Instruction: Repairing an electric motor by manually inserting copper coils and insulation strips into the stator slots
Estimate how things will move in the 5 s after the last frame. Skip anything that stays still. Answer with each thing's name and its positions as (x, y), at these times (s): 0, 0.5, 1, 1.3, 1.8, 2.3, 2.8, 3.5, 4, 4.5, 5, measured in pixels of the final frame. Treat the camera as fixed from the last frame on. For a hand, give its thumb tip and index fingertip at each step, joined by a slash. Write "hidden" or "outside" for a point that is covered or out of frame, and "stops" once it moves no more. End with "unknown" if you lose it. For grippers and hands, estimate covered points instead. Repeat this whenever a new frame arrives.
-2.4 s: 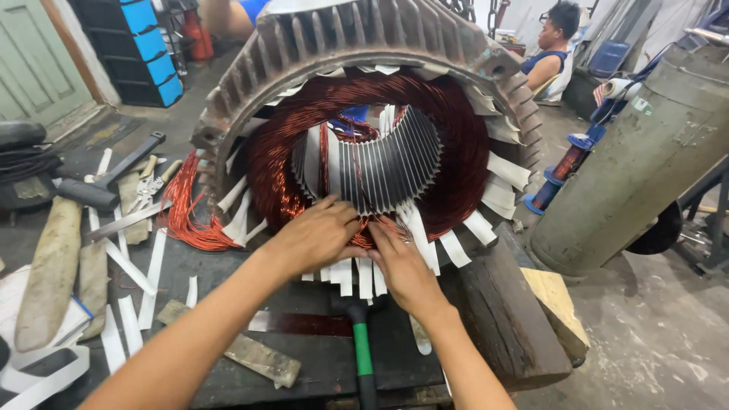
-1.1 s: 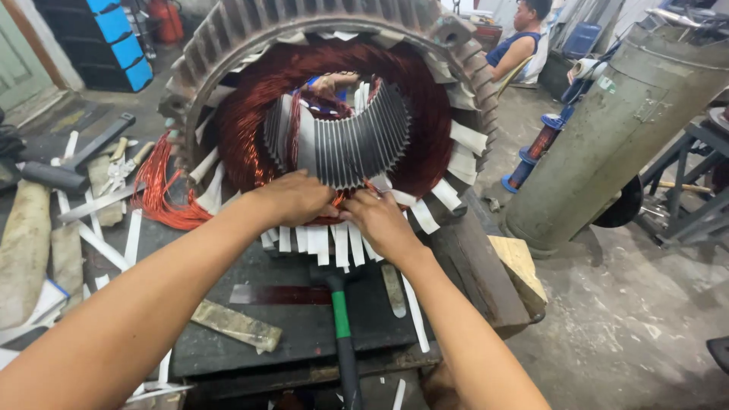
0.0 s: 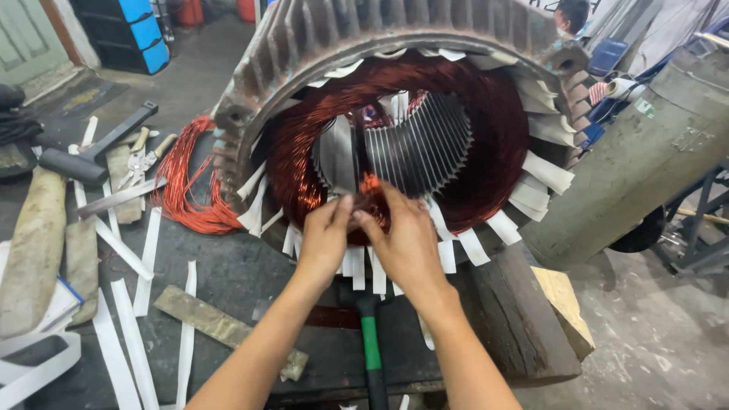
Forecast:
copper wire coil: (368, 188) (375, 188) (395, 179) (406, 176) (406, 177) (400, 181) (401, 181) (373, 186) (372, 186) (375, 185) (390, 183)
left hand: (351, 196)/(364, 194) (365, 194)/(384, 188) (365, 197)/(386, 192) (364, 197)/(388, 194) (363, 197)/(387, 195) (350, 210)/(341, 189) (352, 232)/(352, 214) (348, 232)/(343, 218) (366, 238)/(345, 225) (365, 235)/(347, 224) (360, 253)/(344, 231)
right hand: (357, 214)/(377, 183) (374, 239)/(395, 192) (397, 259)/(415, 218) (403, 268)/(415, 229) (407, 280)/(416, 240) (390, 273)/(392, 242) (377, 266)/(369, 238) (356, 248)/(353, 227) (376, 242)/(372, 231) (381, 240)/(376, 234) (387, 242)/(381, 235)

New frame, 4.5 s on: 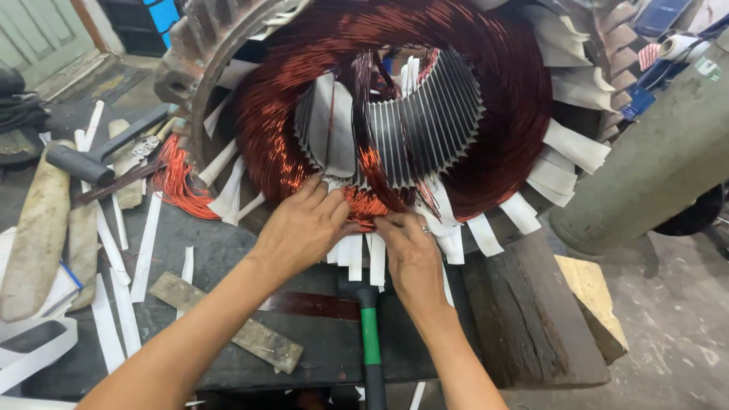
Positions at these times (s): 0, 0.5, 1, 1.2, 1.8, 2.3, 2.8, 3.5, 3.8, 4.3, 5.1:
copper wire coil: (371, 165) (387, 163) (423, 157) (423, 157) (402, 158) (391, 160) (372, 163) (381, 160) (383, 160) (403, 155) (406, 154)
left hand: (360, 223)/(340, 210) (356, 242)/(337, 218) (362, 230)/(337, 218) stops

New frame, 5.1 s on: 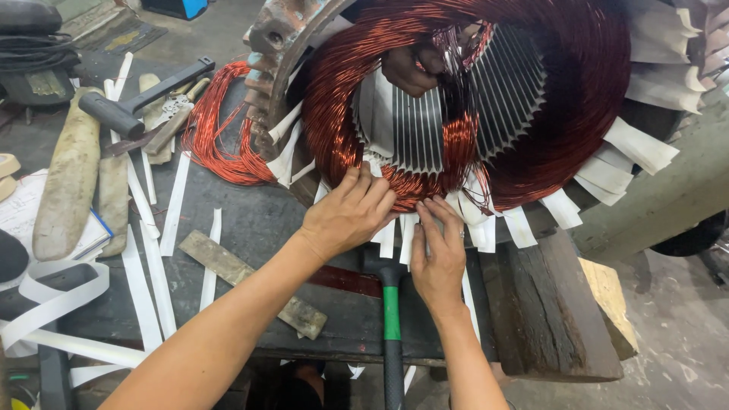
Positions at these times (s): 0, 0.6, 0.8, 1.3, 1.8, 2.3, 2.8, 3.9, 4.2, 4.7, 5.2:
copper wire coil: (456, 141) (450, 141) (447, 141) (447, 149) (446, 147) (437, 145) (440, 144) (447, 146) (450, 148) (445, 141) (440, 145)
left hand: (400, 209)/(379, 194) (400, 208)/(379, 194) (401, 208)/(379, 194) (400, 208)/(380, 194) (402, 209)/(380, 195) (401, 209)/(380, 195) (399, 209)/(380, 194) (392, 206)/(383, 194) stops
right hand: (420, 223)/(417, 202) (420, 222)/(417, 202) (420, 223)/(417, 202) (421, 223)/(417, 203) (421, 223)/(417, 202) (421, 224)/(418, 204) (418, 226)/(415, 204) (418, 77)/(447, 69) (436, 90)/(451, 90) (381, 160)/(383, 156) (383, 157)/(393, 152)

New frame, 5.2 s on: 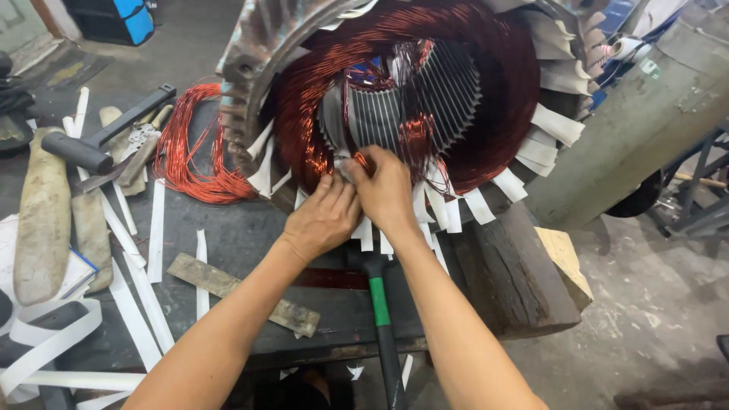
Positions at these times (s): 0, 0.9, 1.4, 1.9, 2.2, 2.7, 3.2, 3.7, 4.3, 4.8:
copper wire coil: (399, 142) (399, 136) (403, 145) (399, 145) (394, 150) (427, 147) (429, 142) (403, 141) stops
left hand: (359, 202)/(353, 195) (361, 204)/(352, 198) (356, 202)/(350, 203) (352, 201)/(348, 202) (353, 200)/(349, 201) (358, 206)/(356, 191) (360, 206)/(355, 192) (358, 210)/(353, 200) (353, 206)/(353, 176) (368, 212)/(350, 178)
right hand: (350, 159)/(358, 154) (367, 139)/(385, 123) (387, 68)/(401, 86) (389, 73)/(399, 86) (359, 76)/(387, 90) (352, 186)/(373, 179) (344, 173)/(346, 169) (346, 177)/(344, 172) (358, 201)/(349, 194) (371, 206)/(363, 196)

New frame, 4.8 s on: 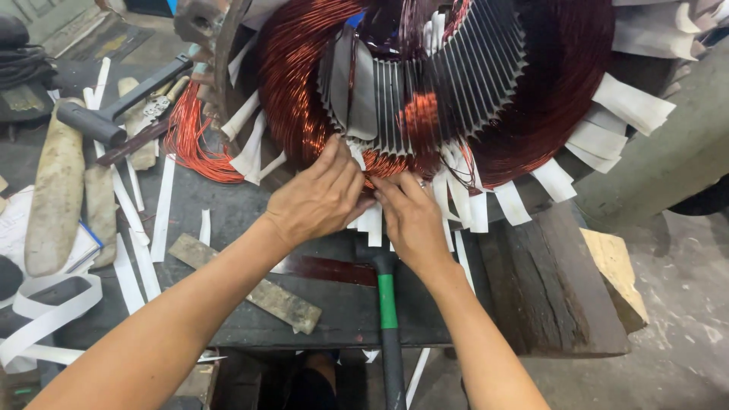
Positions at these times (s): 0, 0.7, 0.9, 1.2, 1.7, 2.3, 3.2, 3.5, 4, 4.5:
copper wire coil: (419, 123) (466, 136) (467, 137) (461, 138) (443, 129) (416, 125) (406, 127) (401, 124) (379, 136) (377, 137)
left hand: (374, 201)/(354, 161) (354, 231)/(359, 169) (357, 232)/(358, 169) (360, 232)/(357, 169) (361, 230)/(358, 169) (360, 233)/(358, 167) stops
right hand: (378, 194)/(370, 182) (380, 194)/(373, 181) (380, 192)/(373, 180) (381, 192)/(374, 182) (381, 192)/(375, 181) (380, 191)/(373, 182) (395, 192)/(400, 181) (394, 190)/(406, 181) (397, 209)/(398, 181) (396, 211)/(397, 182)

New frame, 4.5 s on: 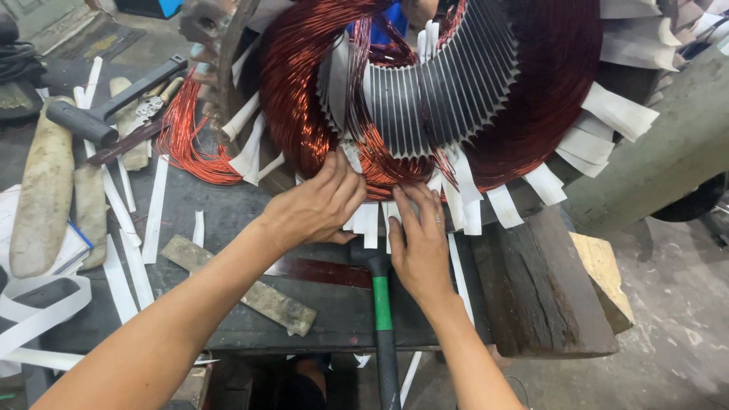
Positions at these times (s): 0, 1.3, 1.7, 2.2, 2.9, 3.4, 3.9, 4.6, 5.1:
copper wire coil: (374, 142) (421, 135) (430, 119) (419, 125) (410, 128) (414, 127) (431, 129) (435, 127) (416, 129)
left hand: (350, 236)/(353, 176) (354, 234)/(352, 174) (357, 229)/(349, 175) (359, 231)/(350, 177) (365, 227)/(353, 181) (375, 216)/(357, 168) (377, 202)/(354, 178) (371, 189)/(354, 178) (366, 226)/(356, 175)
right hand: (392, 217)/(394, 188) (394, 213)/(388, 194) (361, 143)/(352, 99) (345, 151)/(355, 119) (347, 162)/(349, 157) (359, 191)/(355, 184) (369, 189)/(370, 186) (379, 190)/(380, 186) (388, 198)/(382, 180)

